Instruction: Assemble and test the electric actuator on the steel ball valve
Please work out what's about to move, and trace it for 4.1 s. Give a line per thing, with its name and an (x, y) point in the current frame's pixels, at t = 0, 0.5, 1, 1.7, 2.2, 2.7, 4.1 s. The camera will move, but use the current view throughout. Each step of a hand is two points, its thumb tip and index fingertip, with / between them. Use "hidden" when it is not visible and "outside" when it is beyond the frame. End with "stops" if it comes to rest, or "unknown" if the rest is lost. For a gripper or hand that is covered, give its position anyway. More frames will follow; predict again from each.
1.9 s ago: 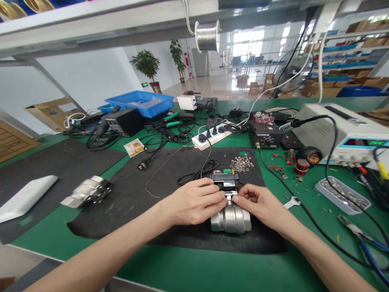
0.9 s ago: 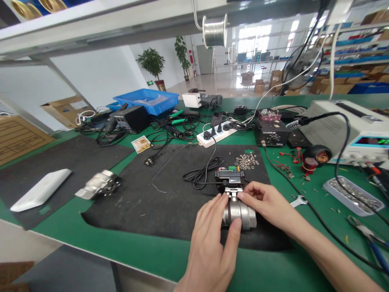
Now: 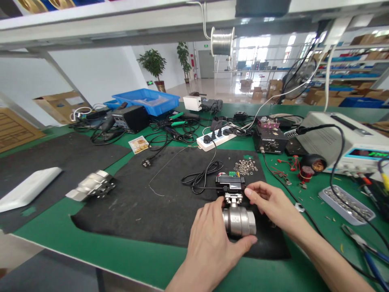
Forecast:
steel ball valve with black electric actuator and cable: (235, 208) (240, 212) (237, 214) (229, 211) (223, 212) (224, 212) (216, 214)
silver combination wrench: (299, 208) (299, 208) (299, 208) (299, 208) (299, 208) (299, 208) (264, 210)
left hand: (247, 238)/(226, 200) (242, 243)/(238, 211) (229, 207)/(226, 191) (227, 184)/(228, 182) (224, 182)/(230, 184) (225, 184)/(233, 186) (221, 184)/(229, 188)
right hand: (244, 189)/(245, 192) (247, 188)/(238, 188) (238, 196)/(239, 186) (231, 250)/(234, 218) (225, 243)/(230, 222) (224, 242)/(231, 217) (245, 216)/(239, 212)

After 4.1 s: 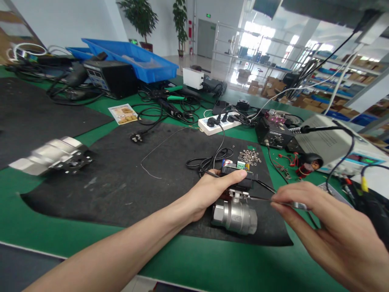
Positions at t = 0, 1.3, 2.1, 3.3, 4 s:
steel ball valve with black electric actuator and cable: (236, 203) (237, 203) (237, 199) (236, 188) (233, 184)
silver combination wrench: (277, 201) (274, 208) (267, 196) (254, 204) (282, 194)
left hand: (247, 171)/(248, 176) (246, 170)/(248, 174) (232, 176)/(220, 187) (247, 210)/(252, 202) (247, 216)/(242, 195)
right hand: (280, 208)/(275, 204) (281, 214)/(279, 224) (281, 205)/(277, 203) (254, 198)/(258, 208) (279, 193)/(281, 188)

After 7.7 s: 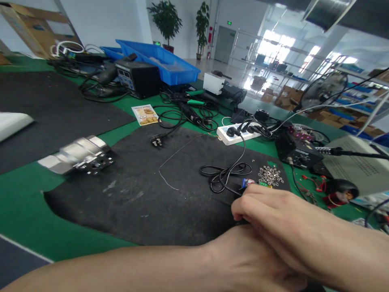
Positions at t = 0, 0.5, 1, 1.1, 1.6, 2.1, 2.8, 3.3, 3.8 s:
silver combination wrench: hidden (261, 221) (261, 211) (263, 210) (295, 225) (310, 234) (313, 235) (294, 225) (288, 225)
right hand: (254, 218)/(238, 229) (252, 243)/(268, 249) (319, 248)/(307, 258) (310, 232)/(310, 258) (316, 240)/(308, 241) (329, 243)/(316, 238) (319, 239)/(305, 228) (343, 246)/(325, 253) (320, 238)/(308, 244)

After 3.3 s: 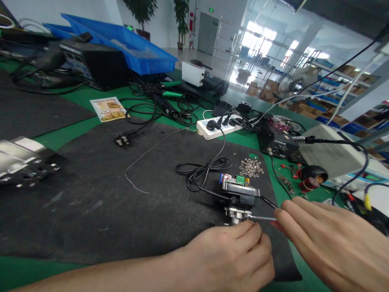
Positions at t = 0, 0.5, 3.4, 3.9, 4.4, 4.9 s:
silver combination wrench: (267, 219) (263, 214) (197, 202) (213, 208) hidden (286, 225)
left hand: (266, 264)/(264, 257) (271, 256)/(265, 248) unknown
right hand: (311, 236)/(295, 244) (292, 228)/(281, 236) (186, 236)/(183, 220) (184, 235)/(208, 240) (257, 245)/(245, 232) (311, 236)/(298, 233)

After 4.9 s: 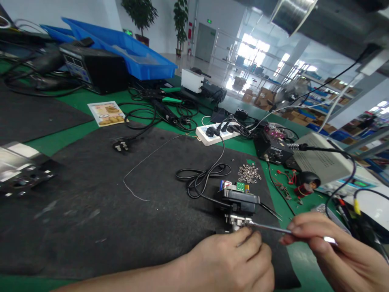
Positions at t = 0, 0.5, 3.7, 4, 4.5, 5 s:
steel ball valve with black electric actuator and cable: (239, 213) (239, 212) (216, 174) (199, 203) (202, 228) (204, 225)
left hand: (267, 269)/(264, 264) (267, 268)/(264, 263) (199, 205)/(191, 170) (188, 227)/(181, 202) (190, 276)/(181, 233) (195, 258)/(200, 222)
right hand: (310, 242)/(298, 239) (295, 244)/(290, 237) unknown

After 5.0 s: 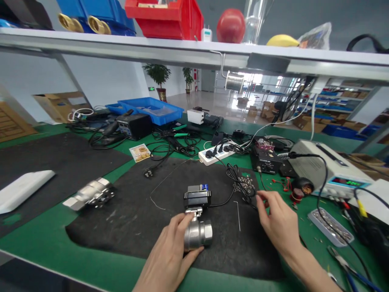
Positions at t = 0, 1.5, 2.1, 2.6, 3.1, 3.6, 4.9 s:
left hand: (193, 244)/(193, 216) (199, 237)/(201, 216) (206, 244)/(207, 228) (247, 245)/(249, 245) (235, 252)/(240, 256) (183, 221)/(186, 218) (187, 214)/(197, 212)
right hand: (258, 199)/(256, 193) (251, 212)/(237, 199) (260, 239)/(252, 230) (257, 236)/(254, 237) (259, 235)/(258, 237) (247, 228)/(246, 227) (206, 216)/(205, 215)

